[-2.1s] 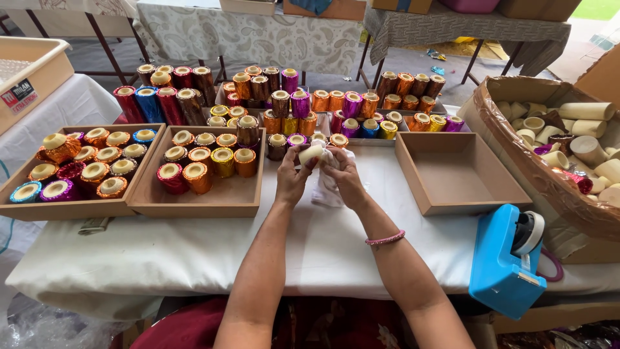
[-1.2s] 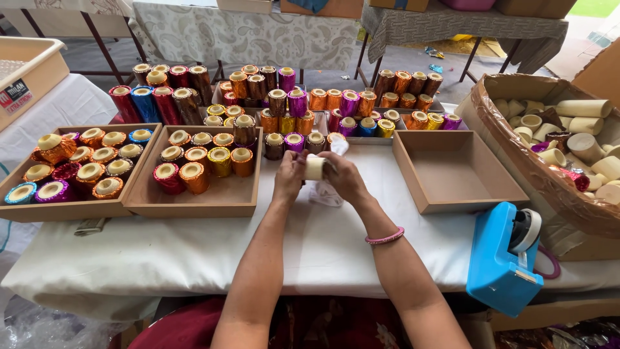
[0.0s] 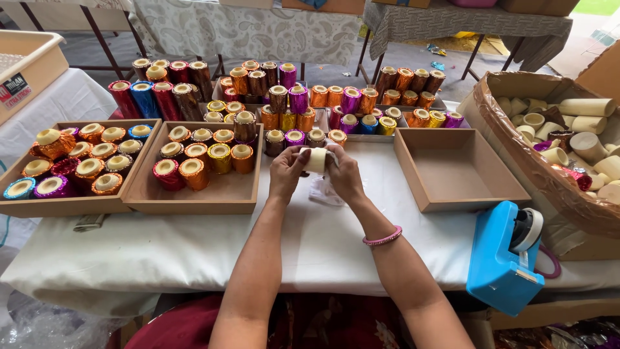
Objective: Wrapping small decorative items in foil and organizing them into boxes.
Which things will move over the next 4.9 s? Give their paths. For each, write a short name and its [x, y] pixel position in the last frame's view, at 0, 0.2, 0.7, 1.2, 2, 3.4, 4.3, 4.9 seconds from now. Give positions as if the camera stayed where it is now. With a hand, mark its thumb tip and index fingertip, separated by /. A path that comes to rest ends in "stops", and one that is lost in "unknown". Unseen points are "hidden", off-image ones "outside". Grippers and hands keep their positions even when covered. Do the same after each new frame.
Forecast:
cream cylindrical tube: [316, 160] [322, 156] [322, 159] [307, 156] [307, 161] [295, 155] [308, 161] [313, 158]
white wiping cloth: [325, 188] [327, 186] [328, 187] [329, 180] [327, 149] [321, 172] [331, 168] [324, 176]
left hand: [307, 149]/[308, 151] [321, 160]/[313, 140] [323, 165]/[318, 146] [311, 152]/[303, 143] [294, 145]/[303, 155] [279, 144]/[289, 146] [294, 147]/[303, 152] [318, 154]/[308, 147]
right hand: [325, 156]/[323, 148] [329, 153]/[324, 151] [330, 158]/[328, 149] [328, 150]/[323, 151] [318, 160]/[320, 157] [316, 166]/[323, 158] [337, 149]/[342, 145] [327, 150]/[325, 155]

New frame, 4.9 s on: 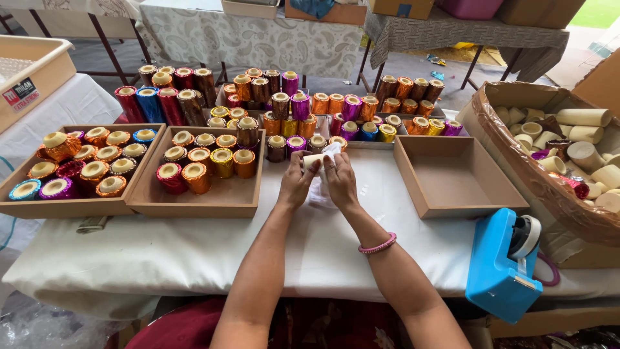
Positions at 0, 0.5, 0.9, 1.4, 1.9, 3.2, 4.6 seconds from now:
cream cylindrical tube: [313, 163] [294, 159] [304, 176] [309, 169] [312, 165] [304, 156] [309, 161]
white wiping cloth: [324, 181] [328, 173] [310, 152] [320, 163] [324, 178] [321, 160] [331, 155]
left hand: [318, 160]/[309, 153] [274, 147]/[286, 154] [292, 156]/[301, 169] [300, 154]/[302, 157] [311, 156]/[304, 152] [313, 159]/[294, 147] [308, 155]/[313, 154]
right hand: [327, 155]/[325, 160] [322, 194]/[322, 177] [313, 176]/[311, 157] [318, 170]/[317, 160] [328, 165]/[321, 162] [323, 158]/[316, 155] [321, 162]/[324, 157]

